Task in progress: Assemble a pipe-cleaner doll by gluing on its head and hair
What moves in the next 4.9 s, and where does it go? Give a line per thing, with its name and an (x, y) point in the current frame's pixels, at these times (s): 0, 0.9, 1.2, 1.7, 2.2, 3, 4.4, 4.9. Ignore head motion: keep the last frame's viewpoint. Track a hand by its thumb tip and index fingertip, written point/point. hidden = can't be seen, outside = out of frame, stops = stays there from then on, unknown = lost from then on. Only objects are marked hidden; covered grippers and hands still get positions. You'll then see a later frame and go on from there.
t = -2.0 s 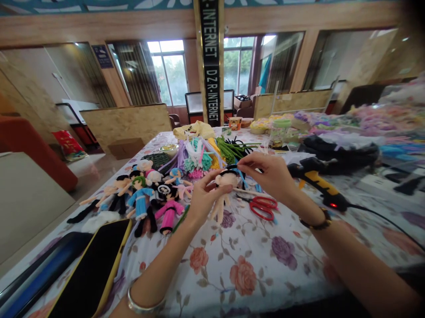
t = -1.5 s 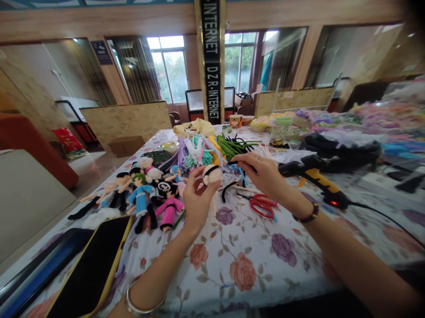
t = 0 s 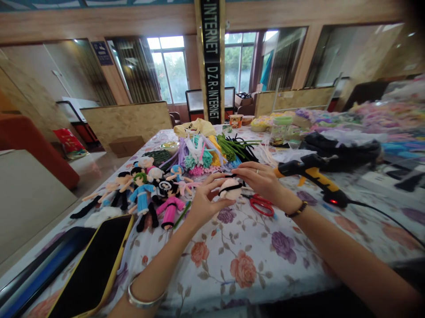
black pipe-cleaner hair strip: (230, 187) (233, 193) (232, 193) (234, 195) (234, 197) (233, 196) (232, 195) (230, 192)
right hand: (241, 176)/(231, 172) (243, 176)/(231, 176) (243, 176)/(232, 177) (241, 177)/(230, 177) (239, 178)/(231, 180) (233, 179)/(231, 181) (232, 179)/(230, 181) (241, 161)/(242, 170)

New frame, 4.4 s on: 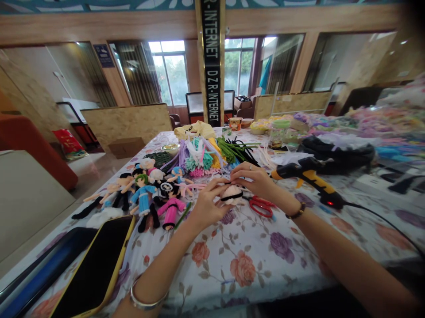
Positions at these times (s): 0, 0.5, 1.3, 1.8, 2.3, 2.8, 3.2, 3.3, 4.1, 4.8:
peach pipe-cleaner doll: (232, 196) (230, 195) (225, 189) (220, 187) (219, 187) (220, 187) (220, 187) (220, 187) (221, 186) (226, 189)
black pipe-cleaner hair strip: (232, 196) (230, 193) (227, 183) (220, 179) (220, 180) (220, 180) stops
left hand: (234, 203)/(237, 188) (233, 202)/(234, 187) (232, 197)/(228, 180) (226, 190)/(218, 168) (225, 190)/(220, 170) (226, 190)/(221, 171) (226, 190)/(222, 172) (227, 191)/(221, 172) (227, 191)/(218, 173) (232, 194)/(224, 174)
right hand: (233, 181)/(230, 183) (240, 164)/(242, 172) (237, 169)/(235, 170) (234, 178)/(229, 178) (234, 183)/(228, 181) (234, 183)/(227, 183) (234, 185)/(226, 185) (234, 185)/(226, 185) (238, 177)/(232, 177) (239, 177)/(230, 177)

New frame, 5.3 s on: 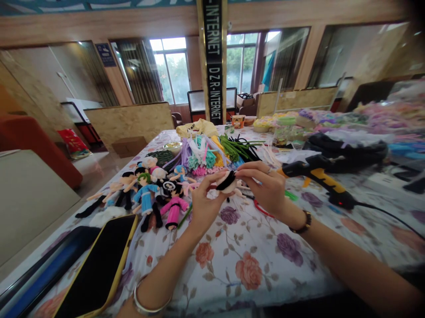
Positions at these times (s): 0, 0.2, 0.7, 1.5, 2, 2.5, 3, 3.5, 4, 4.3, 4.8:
peach pipe-cleaner doll: (229, 187) (229, 187) (226, 184) (222, 183) (221, 183) (221, 184) (221, 184) (220, 181) (218, 182) (219, 184) (219, 186)
black pipe-cleaner hair strip: (226, 181) (227, 182) (228, 184) (226, 184) (225, 184) (224, 185) (224, 186) (221, 182) (218, 183) stops
left hand: (234, 191)/(225, 176) (235, 193)/(225, 177) (231, 196)/(225, 186) (228, 194)/(221, 188) (227, 194)/(221, 187) (227, 195)/(221, 190) (227, 195)/(221, 190) (224, 187)/(217, 183) (223, 184)/(215, 181) (224, 185)/(215, 183) (222, 184)/(216, 180)
right hand: (242, 174)/(235, 176) (241, 175)/(235, 177) (241, 183)/(235, 183) (232, 188)/(231, 172) (232, 185)/(230, 173) (231, 187)/(230, 176) (230, 186)/(231, 179) (232, 178)/(229, 174) (231, 182)/(228, 182) (232, 183)/(229, 184) (229, 182)/(224, 181)

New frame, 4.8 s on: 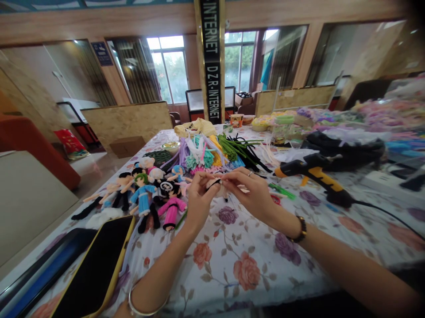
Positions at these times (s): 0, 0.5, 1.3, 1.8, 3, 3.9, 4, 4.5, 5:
peach pipe-cleaner doll: (216, 186) (221, 189) (224, 189) (224, 190) (222, 189) (227, 192) (228, 193) (228, 192) (232, 195)
black pipe-cleaner hair strip: (215, 182) (218, 179) (220, 169) (221, 173) (221, 177) (221, 177) (222, 178) (221, 176) (224, 180)
left hand: (220, 184)/(213, 180) (216, 181)/(213, 175) (216, 178)/(214, 168) (219, 182)/(215, 170) (218, 182)/(216, 175) (224, 189)/(218, 171) (225, 190)/(221, 172) (223, 187)/(220, 172) (221, 187)/(222, 174)
right hand: (226, 182)/(221, 181) (225, 180)/(224, 179) (232, 173)/(230, 171) (232, 174)/(230, 174) (235, 181)/(229, 182) (232, 174)/(231, 177) (234, 173)/(233, 176) (236, 168)/(229, 165) (228, 177)/(220, 176)

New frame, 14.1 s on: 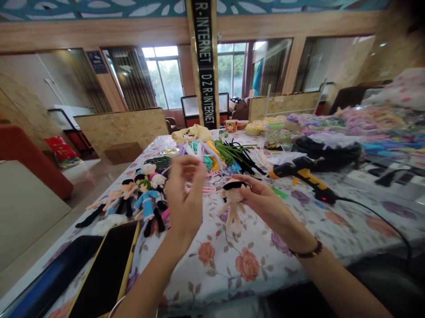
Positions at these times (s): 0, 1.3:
peach pipe-cleaner doll: (233, 202) (220, 196)
black pipe-cleaner hair strip: (234, 185) (216, 179)
right hand: (240, 187)/(232, 178) (221, 178)/(215, 175)

